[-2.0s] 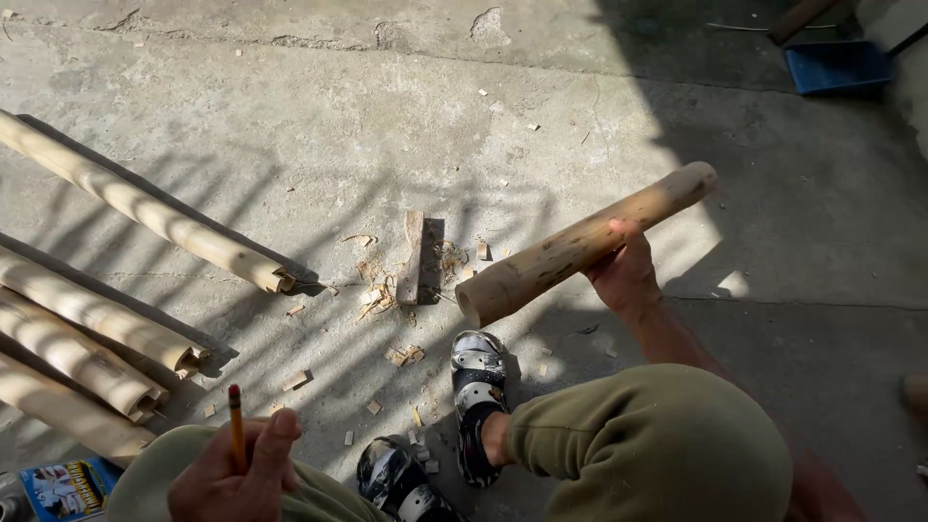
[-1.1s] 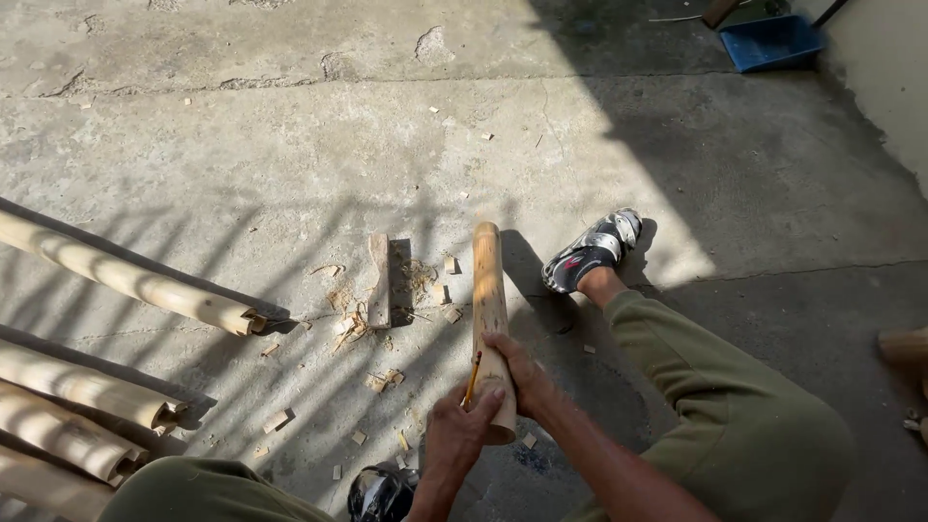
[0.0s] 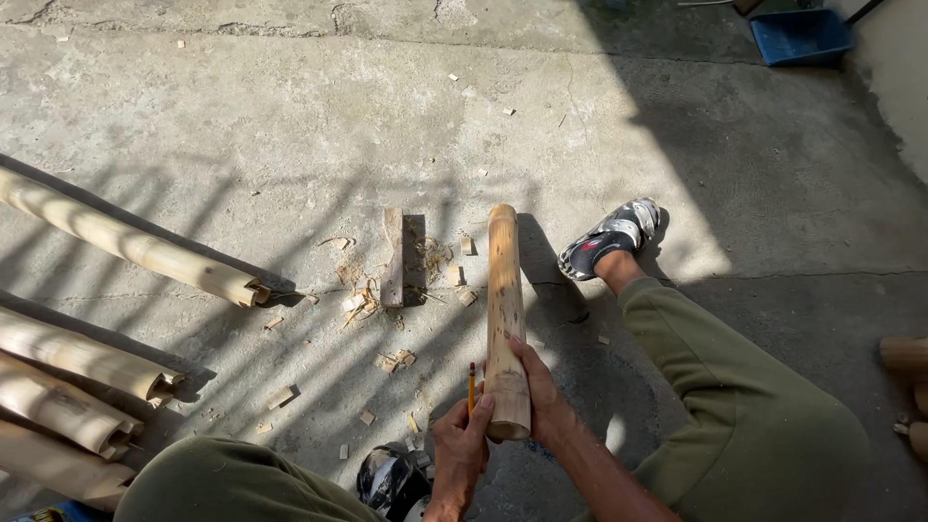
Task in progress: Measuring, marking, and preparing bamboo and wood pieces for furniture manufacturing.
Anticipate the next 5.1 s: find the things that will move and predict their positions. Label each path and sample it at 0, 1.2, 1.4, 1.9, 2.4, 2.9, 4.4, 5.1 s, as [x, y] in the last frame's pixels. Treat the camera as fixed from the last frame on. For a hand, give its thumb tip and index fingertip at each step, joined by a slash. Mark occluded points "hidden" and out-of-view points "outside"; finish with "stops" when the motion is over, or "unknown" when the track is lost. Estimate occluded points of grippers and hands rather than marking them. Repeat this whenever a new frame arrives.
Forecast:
short speckled bamboo tube: [505, 312] [507, 315] [508, 315] [511, 307] [492, 305] [501, 302] [511, 294] [515, 297]
yellow pencil: [471, 391] [475, 397] [476, 396] [495, 396] [470, 394] [471, 392] [494, 365] [537, 384]
left hand: [485, 394]/[495, 416] [489, 400]/[494, 423] [491, 401]/[494, 423] [545, 429]/[490, 385] [513, 402]/[490, 410] [506, 402]/[497, 414] [540, 397]/[486, 368] [518, 416]/[520, 366]
right hand: [516, 341]/[488, 356] [515, 345]/[492, 356] [516, 343]/[494, 355] [529, 333]/[498, 342] [495, 344]/[478, 358] [498, 340]/[492, 353] [527, 318]/[493, 323] [531, 322]/[496, 338]

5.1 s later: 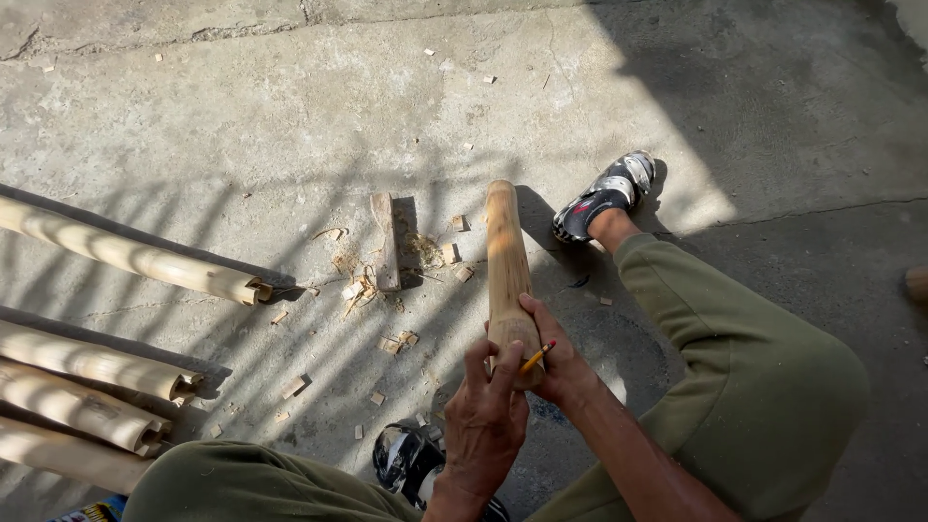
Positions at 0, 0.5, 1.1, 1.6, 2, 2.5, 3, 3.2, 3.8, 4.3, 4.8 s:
yellow pencil: [534, 360] [422, 365] [452, 335] [461, 332] [460, 331] [461, 334] [460, 334] [475, 326] [477, 327] [479, 335] [439, 356]
left hand: [517, 393]/[514, 344] [416, 340]/[468, 347] [506, 333]/[506, 331] [511, 338]/[512, 337] [511, 337]/[511, 337] [512, 343]/[514, 346] [514, 344]/[514, 344] [522, 341]/[522, 341] [525, 341]/[522, 343] [528, 350]/[525, 353] [497, 346]/[496, 343]
right hand: [528, 296]/[494, 316] [532, 300]/[499, 315] [537, 308]/[503, 320] stops

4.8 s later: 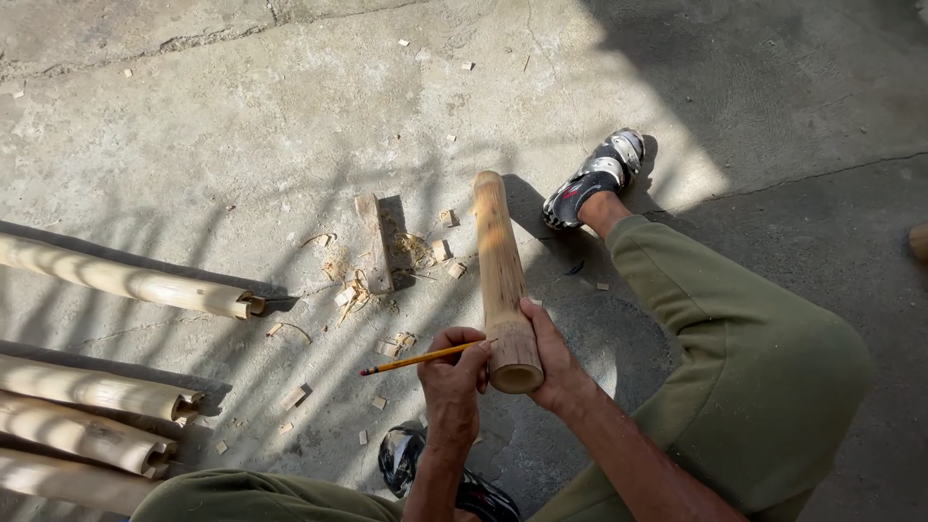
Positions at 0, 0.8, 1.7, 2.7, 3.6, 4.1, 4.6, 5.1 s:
short speckled bamboo tube: [500, 271] [502, 269] [498, 254] [495, 255] [500, 224] [500, 225] [498, 230] [474, 246]
yellow pencil: [428, 357] [433, 353] [489, 414] [483, 407] [499, 380] [500, 382] [474, 380] [443, 401]
left hand: [486, 343]/[485, 340] [490, 350]/[490, 351] [515, 345]/[508, 335] [507, 341]/[504, 334] [518, 320]/[508, 317] [521, 321]/[510, 317] [491, 306]/[484, 289] [465, 352]/[465, 334]
right hand: [528, 301]/[498, 314] [531, 301]/[500, 313] [531, 282]/[490, 295] [528, 284]/[490, 300] [529, 225]/[489, 253] [528, 231]/[490, 255] [525, 239]/[494, 255] [496, 244]/[457, 260]

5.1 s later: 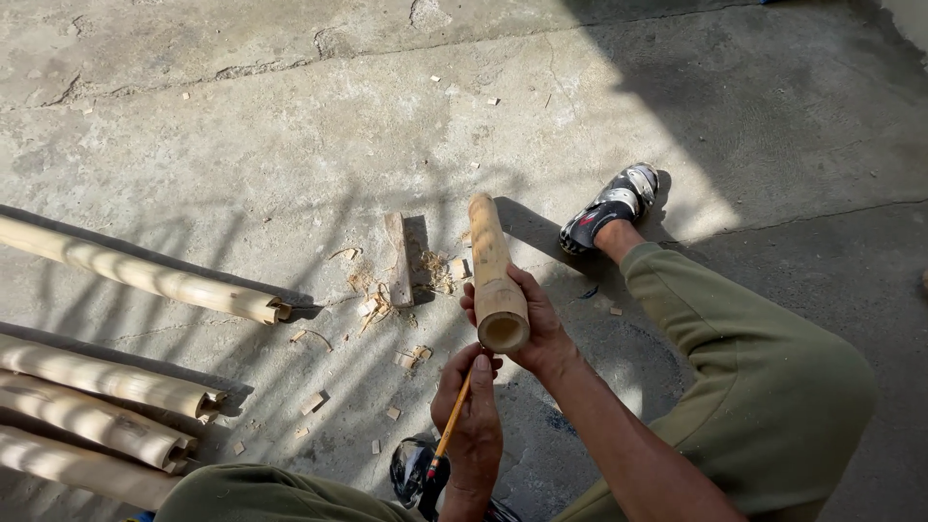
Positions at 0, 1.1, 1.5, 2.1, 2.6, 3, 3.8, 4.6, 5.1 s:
short speckled bamboo tube: [492, 265] [500, 288] stops
yellow pencil: [455, 412] [455, 347] [455, 344] [453, 347] [464, 350] [469, 350] [429, 375] [438, 367] [443, 383]
left hand: [479, 365]/[480, 349] [500, 349]/[504, 348] [501, 348]/[504, 349] [503, 350]/[506, 351] [511, 355]/[512, 355] [512, 361]/[512, 362] [483, 362]/[487, 360] [491, 368]/[493, 369] [493, 399]/[494, 399]
right hand: [513, 264]/[473, 278] [524, 315]/[502, 330] [525, 317]/[503, 329] [526, 318]/[503, 332] [520, 323]/[498, 337] [519, 323]/[499, 339] [524, 319]/[498, 336] stops

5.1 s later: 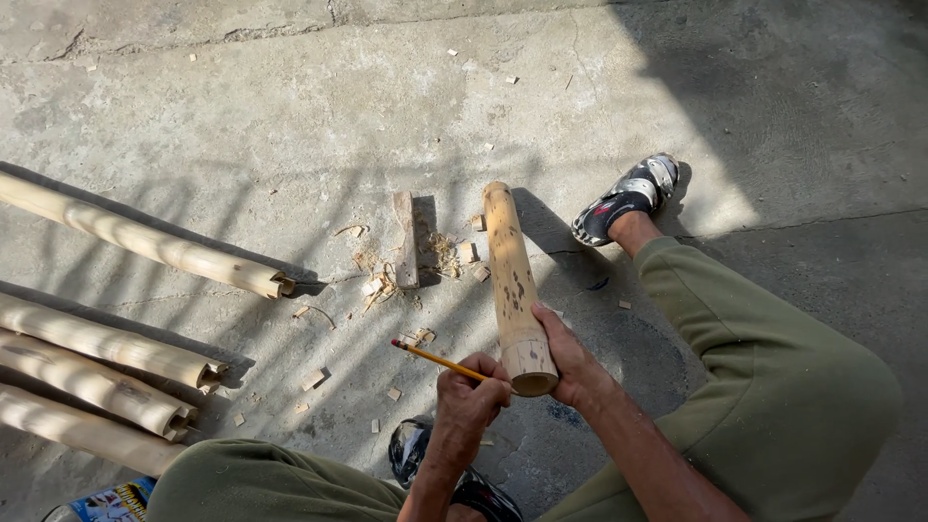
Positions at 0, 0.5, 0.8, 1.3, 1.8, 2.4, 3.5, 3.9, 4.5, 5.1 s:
short speckled bamboo tube: [512, 278] [448, 264] [458, 270] [512, 270] [509, 274] [511, 277] [539, 264] [558, 260] [542, 264] [516, 285]
yellow pencil: [450, 364] [394, 289] [437, 340] [438, 392] [445, 361] [448, 363] [420, 368] [426, 367] [435, 367] [491, 394]
left hand: [499, 383]/[500, 382] [435, 273]/[423, 263] [502, 311]/[466, 262] [465, 355]/[470, 328] [500, 339]/[500, 333] [504, 346]/[504, 341] [472, 342]/[475, 339] [478, 347]/[480, 345] [483, 350]/[488, 351] [509, 368]/[513, 377]
right hand: [537, 305]/[511, 320] [496, 391]/[484, 330] [523, 307]/[516, 316] [527, 290]/[502, 300] [529, 308]/[505, 317] [528, 314]/[505, 324] [580, 285]/[522, 299] [599, 290]/[544, 288] [582, 280]/[532, 292] [513, 334]/[526, 336]

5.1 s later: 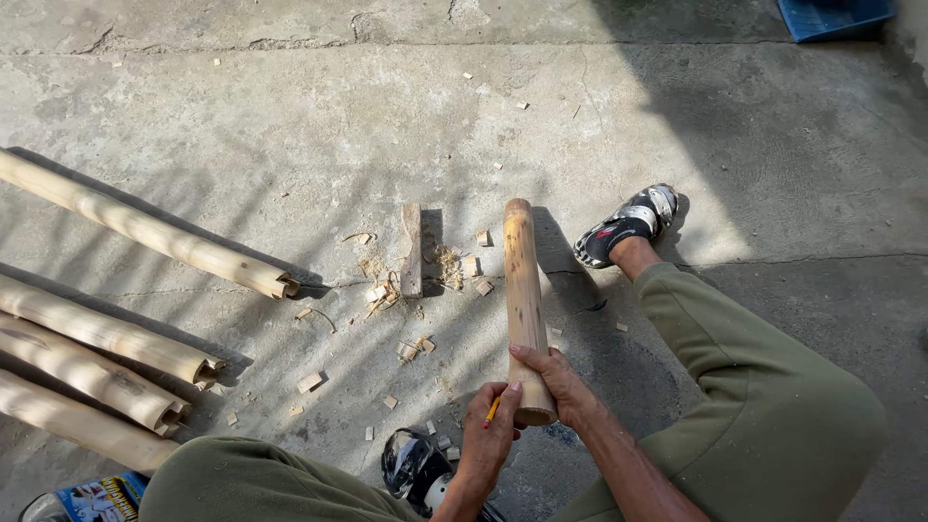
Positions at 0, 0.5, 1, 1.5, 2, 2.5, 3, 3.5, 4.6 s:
short speckled bamboo tube: [525, 302] [522, 302] [518, 300] [519, 301] [523, 273] stops
yellow pencil: [494, 407] [496, 411] [493, 403] [489, 401] [502, 357] [503, 352] [501, 355] [458, 360] [482, 284]
left hand: [514, 382]/[517, 392] [523, 390]/[512, 396] [528, 389]/[516, 395] [524, 388]/[516, 392] [531, 330]/[517, 341] [532, 327]/[518, 336] [533, 331]/[520, 336] [495, 329]/[485, 315] [527, 305]/[530, 307]
right hand: [519, 349]/[530, 354] [513, 354]/[533, 358] [520, 347]/[533, 352] [524, 342]/[528, 352] [542, 289]/[515, 304] [546, 282]/[519, 296] [549, 283]/[520, 297] [549, 283]/[523, 294] [545, 291]/[519, 299]

